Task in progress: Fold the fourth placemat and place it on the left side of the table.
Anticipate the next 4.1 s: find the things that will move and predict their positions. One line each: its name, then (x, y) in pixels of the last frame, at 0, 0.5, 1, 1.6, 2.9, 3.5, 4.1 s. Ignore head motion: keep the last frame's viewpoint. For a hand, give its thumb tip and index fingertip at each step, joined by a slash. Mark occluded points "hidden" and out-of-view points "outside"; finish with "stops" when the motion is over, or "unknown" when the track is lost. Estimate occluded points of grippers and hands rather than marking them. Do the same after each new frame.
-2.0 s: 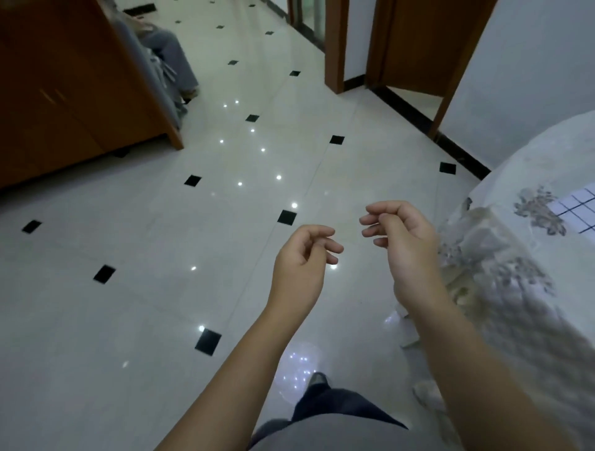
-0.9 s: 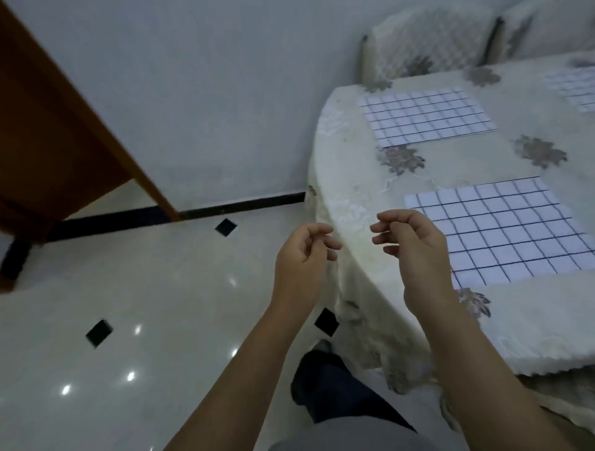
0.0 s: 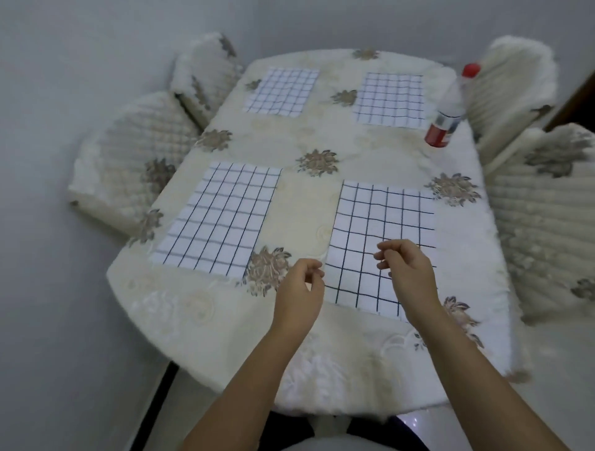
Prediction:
left hand: (315, 271)/(326, 263) (331, 295)/(314, 266) (331, 289)/(319, 265) (341, 288)/(331, 263) (254, 270)/(250, 247) (181, 259)/(177, 236) (179, 253)/(181, 236)
right hand: (389, 250)/(377, 245) (385, 307)/(413, 284) (400, 301)/(418, 277) (402, 298)/(416, 279) (294, 267)/(313, 249) (229, 274)/(250, 250) (236, 268)/(252, 243)

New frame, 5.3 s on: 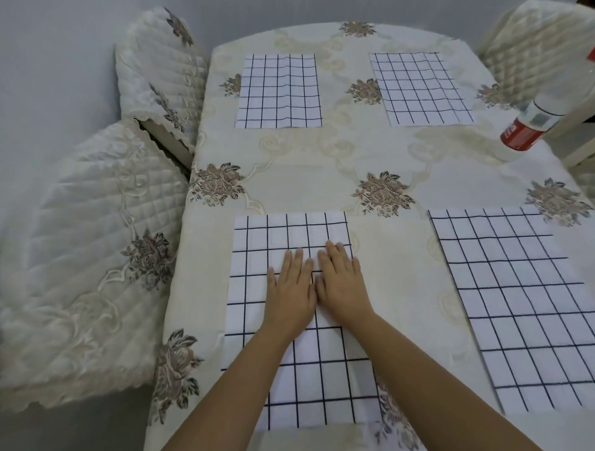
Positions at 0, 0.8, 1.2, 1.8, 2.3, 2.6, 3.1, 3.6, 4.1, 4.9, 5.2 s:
left hand: (309, 288)/(306, 276) (223, 314)/(211, 286) (309, 375)/(305, 344) (330, 379)/(315, 341) (513, 365)/(484, 340) (505, 358)/(486, 324) (500, 352)/(486, 320) (492, 287)/(470, 272) (485, 238)/(455, 218) (464, 240)/(428, 213) (465, 269)/(433, 241)
right hand: (320, 278)/(322, 265) (357, 298)/(359, 262) (334, 370)/(328, 340) (428, 367)/(405, 336) (527, 350)/(508, 322) (523, 353)/(509, 319) (582, 339)/(567, 310) (504, 286)/(491, 270) (487, 234)/(475, 213) (534, 229)/(534, 203) (566, 260)/(555, 229)

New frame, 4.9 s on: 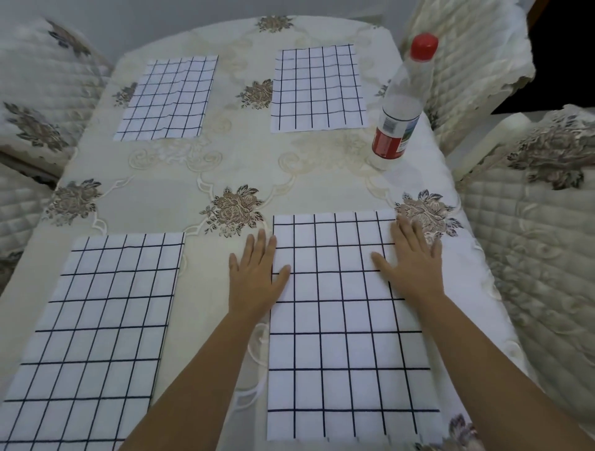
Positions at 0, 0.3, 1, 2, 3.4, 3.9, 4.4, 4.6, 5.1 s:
left hand: (287, 266)/(271, 233) (279, 299)/(264, 264) (269, 380)/(261, 339) (262, 416)/(264, 375) (265, 416)/(263, 373) (263, 417)/(263, 374) stops
right hand: (375, 252)/(395, 220) (386, 293)/(403, 252) (392, 378)/(413, 357) (414, 426)/(428, 382) (418, 425)/(428, 381) (418, 426)/(428, 382) (418, 429)/(427, 382) (419, 430)/(428, 381) (420, 434)/(433, 377)

